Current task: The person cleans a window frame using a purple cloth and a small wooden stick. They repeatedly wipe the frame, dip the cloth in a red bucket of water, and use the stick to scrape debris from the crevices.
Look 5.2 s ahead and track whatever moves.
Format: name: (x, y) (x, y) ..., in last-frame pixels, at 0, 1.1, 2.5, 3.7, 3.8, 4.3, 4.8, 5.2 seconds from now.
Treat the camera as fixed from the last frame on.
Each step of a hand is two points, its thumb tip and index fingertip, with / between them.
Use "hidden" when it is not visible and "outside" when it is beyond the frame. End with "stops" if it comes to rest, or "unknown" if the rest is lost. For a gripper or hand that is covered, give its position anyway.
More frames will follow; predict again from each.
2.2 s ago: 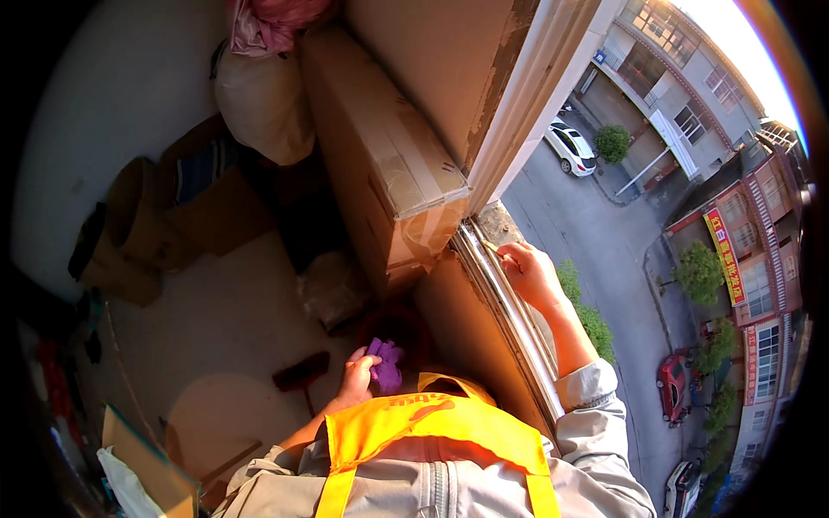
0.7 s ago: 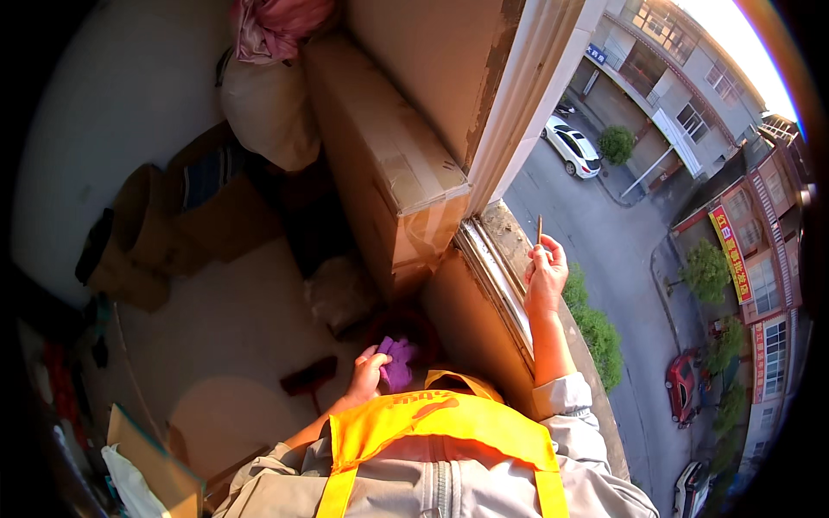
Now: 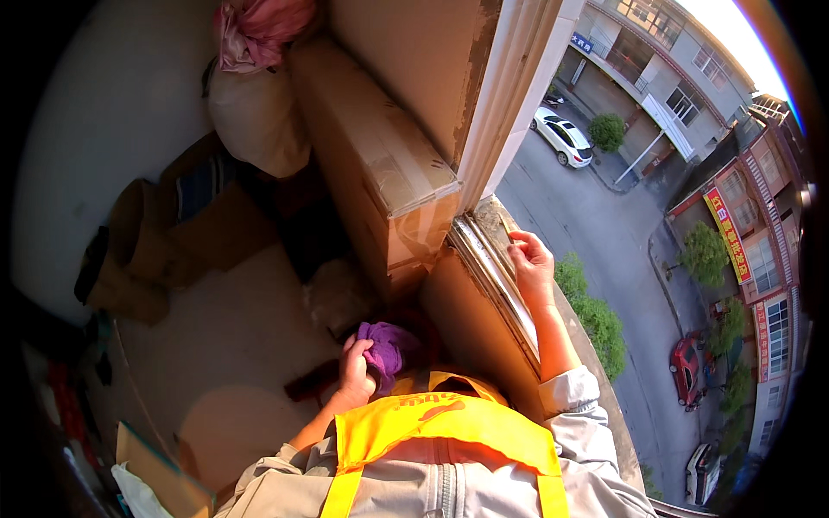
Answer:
purple cleaning cloth: (383, 352) (355, 357) (375, 359) (375, 366) (374, 367) (389, 358) (374, 369) (379, 357)
small wooden stick: (510, 242) (470, 225) (475, 241) (467, 242) (466, 244) (503, 210) (465, 225) (534, 233)
left hand: (369, 341)/(370, 331) (339, 349)/(341, 339) (350, 359)/(361, 354) (358, 363)/(362, 362) (360, 364)/(365, 362) (369, 348)/(379, 342) (360, 363)/(367, 357) (361, 361)/(368, 336)
right hand: (510, 246)/(510, 236) (483, 238)/(476, 231) (491, 255)/(487, 248) (479, 251)/(474, 243) (480, 253)/(474, 248) (497, 225)/(499, 215) (475, 232)/(470, 226) (536, 248)/(536, 240)

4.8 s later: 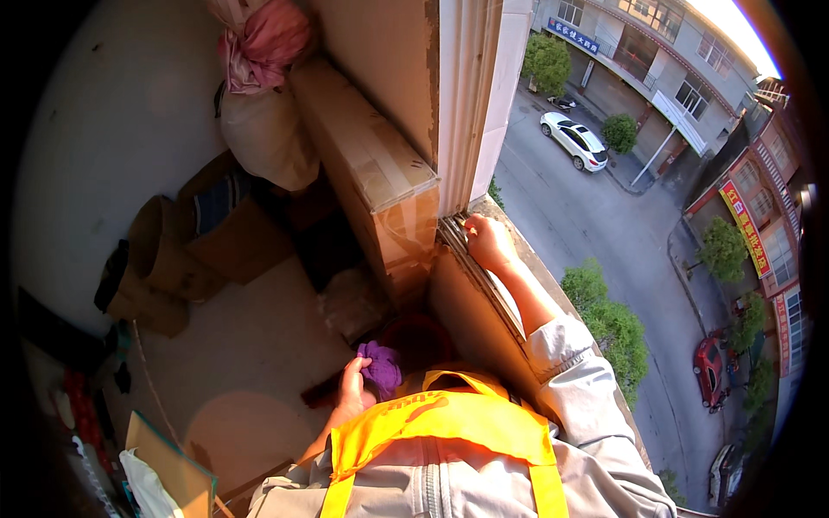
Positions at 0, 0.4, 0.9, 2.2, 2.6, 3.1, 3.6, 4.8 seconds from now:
purple cleaning cloth: (380, 366) (381, 352) (411, 344) (460, 231) (457, 212) (550, 246) (461, 138) (490, 261)
small wooden stick: (464, 225) (529, 230) (530, 205) (622, 430) (605, 440) (598, 437) (603, 431) (618, 421)
left hand: (366, 361)/(373, 355) (364, 355)/(372, 332) (387, 343)/(392, 320) (469, 256)/(468, 221) (460, 226)/(458, 203) (547, 204)/(557, 212) (428, 92)/(426, 66) (471, 252)/(469, 239)
right hand: (473, 231)/(468, 226) (531, 244)/(532, 236) (537, 213)/(537, 212) (615, 434)/(618, 433) (601, 442)/(608, 441) (596, 442)/(605, 440) (602, 437)/(609, 435) (612, 429)/(617, 427)

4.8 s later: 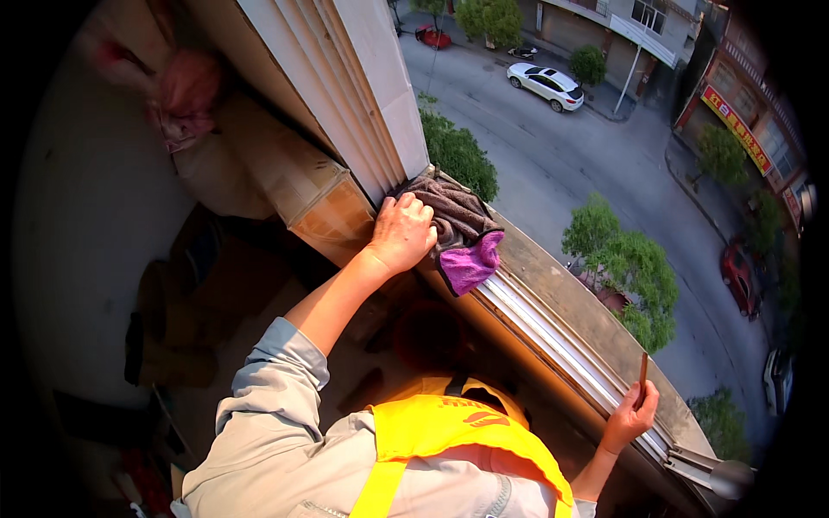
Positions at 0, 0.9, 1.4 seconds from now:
purple cleaning cloth: (456, 233) (422, 214) (370, 221)
small wooden stick: (642, 374) (669, 412) (656, 419)
left hand: (432, 229)/(427, 216) (409, 205)/(399, 192) (356, 200)/(361, 178)
right hand: (637, 385)/(642, 382) (663, 423)/(669, 422) (653, 430)/(663, 425)

